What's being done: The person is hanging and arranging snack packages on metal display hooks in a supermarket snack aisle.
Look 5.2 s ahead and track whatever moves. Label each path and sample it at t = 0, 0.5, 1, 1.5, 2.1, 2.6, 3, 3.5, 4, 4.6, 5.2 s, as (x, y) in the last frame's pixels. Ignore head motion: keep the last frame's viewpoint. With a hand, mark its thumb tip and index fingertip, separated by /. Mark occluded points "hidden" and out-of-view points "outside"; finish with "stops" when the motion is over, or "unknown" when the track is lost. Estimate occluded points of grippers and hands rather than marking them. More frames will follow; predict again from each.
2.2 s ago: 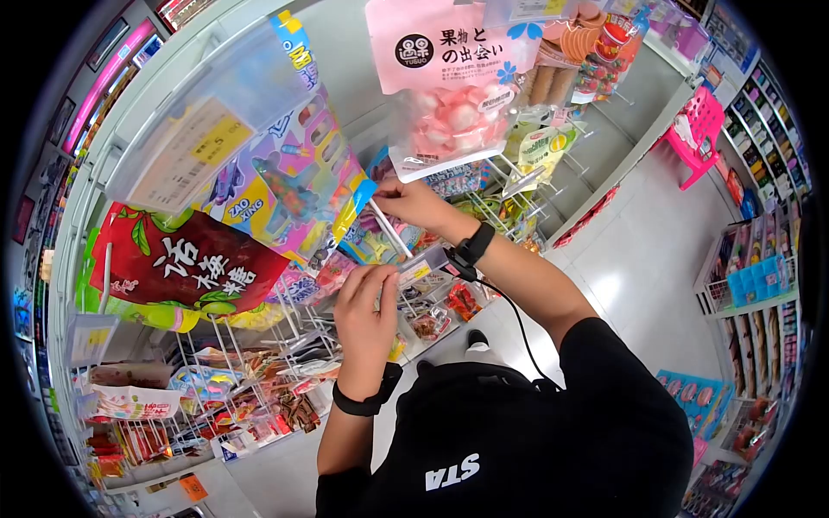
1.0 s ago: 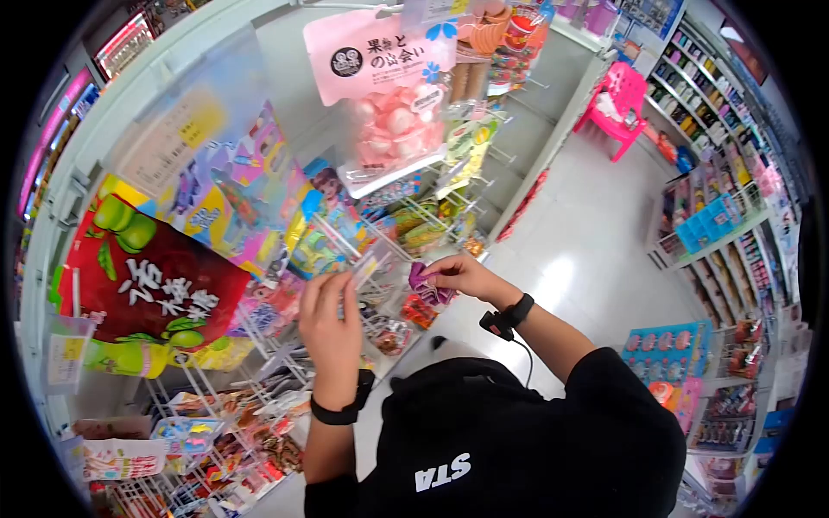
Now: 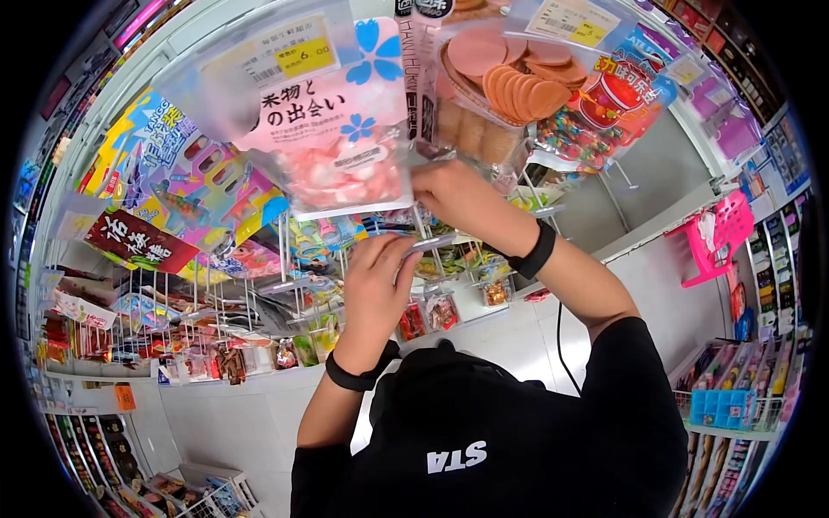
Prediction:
purple cloth: hidden hidden hidden (419, 216) (413, 216) (417, 181) (408, 214) (402, 204) (407, 221) (529, 277) (521, 182)
right hand: (416, 192)/(406, 189) (425, 225)/(412, 217) (405, 164)/(393, 153) (447, 227)/(426, 216) (424, 225)/(416, 210) (407, 178)/(402, 169) (418, 218)/(412, 216) (407, 193)/(399, 186) (423, 230)/(413, 220) (532, 290)/(539, 264) (540, 194)/(530, 186)

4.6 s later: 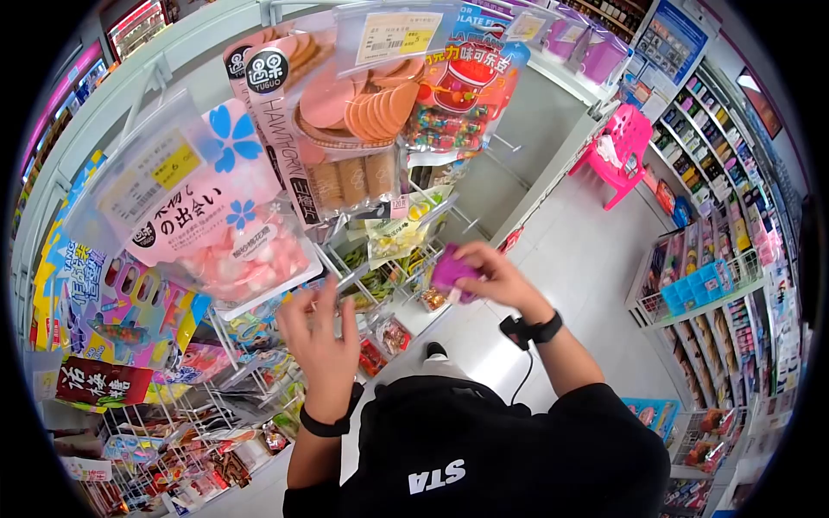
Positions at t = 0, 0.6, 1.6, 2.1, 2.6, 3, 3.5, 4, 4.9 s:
purple cloth: (452, 271) (409, 191) (401, 181) (410, 195) (464, 207) (490, 222) (413, 208) stops
left hand: (344, 298)/(336, 280) (436, 217)/(430, 206) (433, 216)/(430, 209) stops
right hand: (460, 281)/(456, 256) (431, 194)/(419, 190) (427, 184)/(407, 179) (433, 187)/(415, 187) (470, 209)/(461, 192) (498, 218)/(491, 206) (422, 208)/(405, 199) (413, 199)/(399, 198) (392, 172)/(386, 162)

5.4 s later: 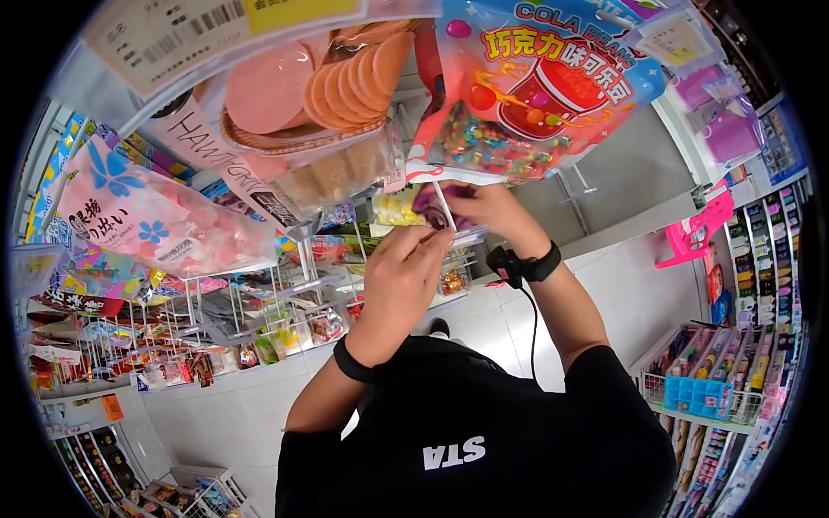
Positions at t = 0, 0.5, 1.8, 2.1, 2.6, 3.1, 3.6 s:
purple cloth: (438, 203) (431, 206) hidden hidden hidden hidden (593, 148)
left hand: (444, 244)/(448, 230) (445, 242)/(450, 229) (329, 381)/(330, 378) (340, 389)/(341, 388) (339, 379)/(338, 375) (344, 383)/(344, 381) (332, 357)/(336, 354)
right hand: (440, 207)/(430, 195) (442, 208)/(432, 198) (563, 142)/(563, 126) (529, 100)/(522, 75) (556, 122)/(545, 99) (553, 90)/(545, 70) (595, 159)/(585, 137)

